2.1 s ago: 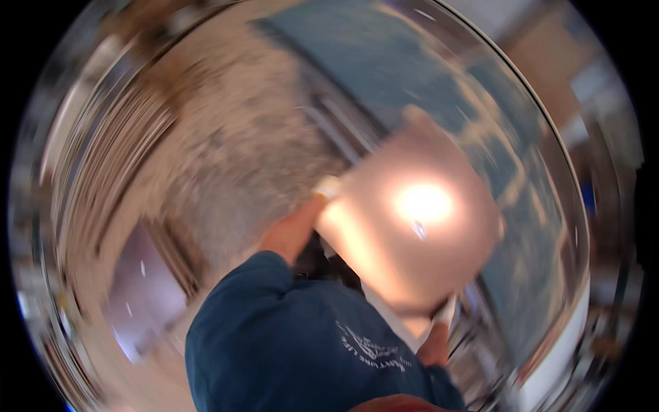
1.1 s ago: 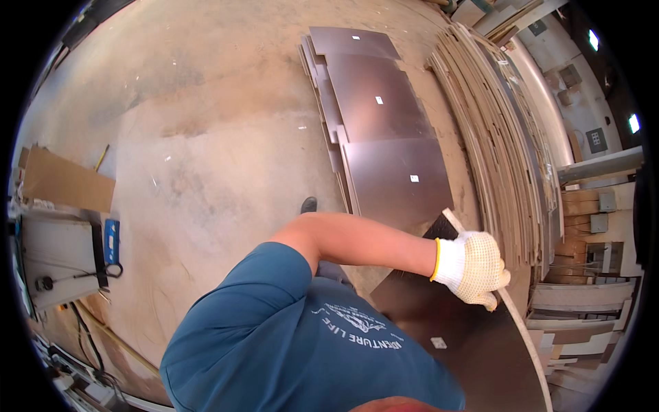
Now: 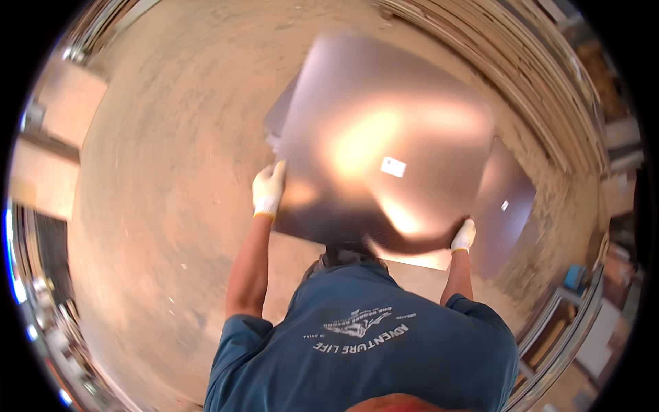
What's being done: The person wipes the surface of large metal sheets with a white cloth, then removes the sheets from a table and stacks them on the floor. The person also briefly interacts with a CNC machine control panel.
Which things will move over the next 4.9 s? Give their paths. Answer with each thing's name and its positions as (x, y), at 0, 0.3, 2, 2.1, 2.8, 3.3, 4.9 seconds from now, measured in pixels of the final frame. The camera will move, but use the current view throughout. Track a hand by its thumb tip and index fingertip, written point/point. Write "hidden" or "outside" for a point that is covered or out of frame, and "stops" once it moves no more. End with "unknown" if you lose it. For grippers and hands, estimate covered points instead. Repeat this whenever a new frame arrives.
squarish glossy brown sheet: (381, 149) (325, 131) (337, 93) (337, 96) (339, 110) (338, 109) hidden
left hand: (288, 161)/(283, 173) (241, 125)/(239, 139) (337, 38)/(336, 32) (329, 41)/(327, 35) (295, 81)/(293, 87) (296, 84)/(293, 91) (429, 247)/(422, 240)
right hand: (470, 219)/(462, 218) (399, 181)/(393, 186) (300, 144)/(296, 156) (298, 144)/(294, 156) (275, 163)/(278, 166) (269, 159)/(271, 161) (301, 309)/(301, 308)

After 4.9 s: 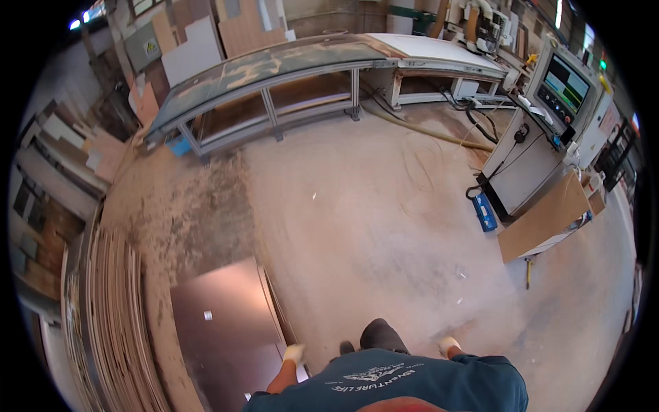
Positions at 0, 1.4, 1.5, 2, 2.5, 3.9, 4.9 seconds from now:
narrow glossy brown strip: hidden (333, 34) (333, 34) (333, 34) (333, 34) (343, 37) (333, 54)
left hand: (304, 346)/(306, 350) (300, 101)/(300, 104) (301, 105)/(301, 110) (297, 78)/(298, 81) (326, 66)/(324, 67) (322, 47)/(317, 48) (305, 66)/(300, 70)
right hand: (439, 351)/(439, 349) (380, 156)/(383, 160) (371, 141)/(374, 146) (337, 63)/(335, 66) (356, 67)/(355, 69) (367, 41)/(370, 41) (360, 57)/(363, 58)

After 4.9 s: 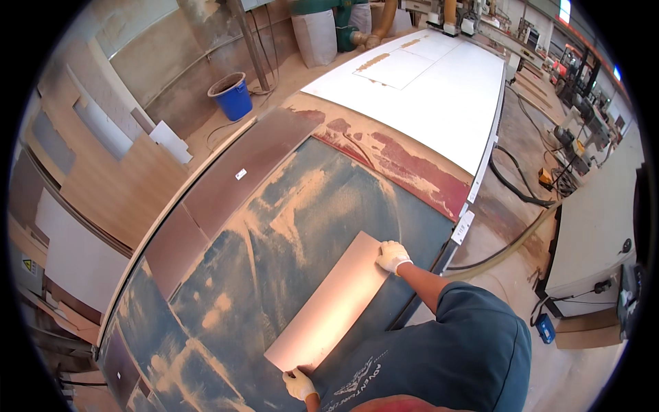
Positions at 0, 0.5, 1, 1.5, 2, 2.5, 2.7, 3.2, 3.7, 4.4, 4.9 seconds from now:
narrow glossy brown strip: (328, 303) (343, 308) (343, 308) (343, 308) (343, 308) (343, 308) (343, 308) (343, 308) hidden hidden hidden
long glossy brown sheet with label: (245, 168) (245, 168) (247, 172) (263, 174) (338, 227) (316, 291) (267, 387) outside outside hidden hidden
left hand: (295, 370)/(289, 373) (249, 307)/(236, 307) (214, 228)/(205, 240) (214, 239)/(213, 253) (254, 311)/(261, 319) (222, 403)/(231, 385) outside outside outside outside unknown
right hand: (380, 256)/(384, 249) (363, 208)/(366, 198) (320, 126)/(323, 119) (320, 128)/(327, 126) (422, 175)/(428, 185) (435, 189)/(432, 202) (399, 204)/(384, 202) outside/(285, 407) outside unknown

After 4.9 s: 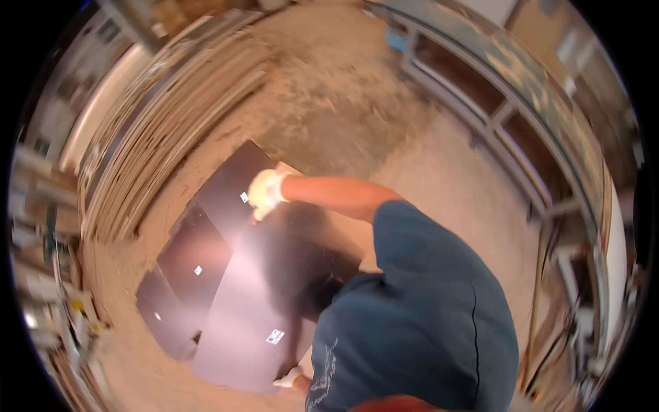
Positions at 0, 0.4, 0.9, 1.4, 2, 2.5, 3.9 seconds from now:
long glossy brown sheet with label: (273, 299) (236, 290) (225, 312) (214, 330) (189, 327) (205, 317) hidden
left hand: (265, 368)/(267, 353) (209, 349)/(216, 338) (200, 349)/(209, 336) (212, 361)/(221, 357) (192, 357)/(204, 359) (208, 342)/(220, 344) (277, 275)/(275, 280)
right hand: (258, 222)/(267, 206) (243, 234)/(260, 219) (256, 258)/(267, 246) (199, 268)/(210, 260) (172, 279)/(180, 272) (231, 294)/(236, 284) (374, 276)/(376, 272)

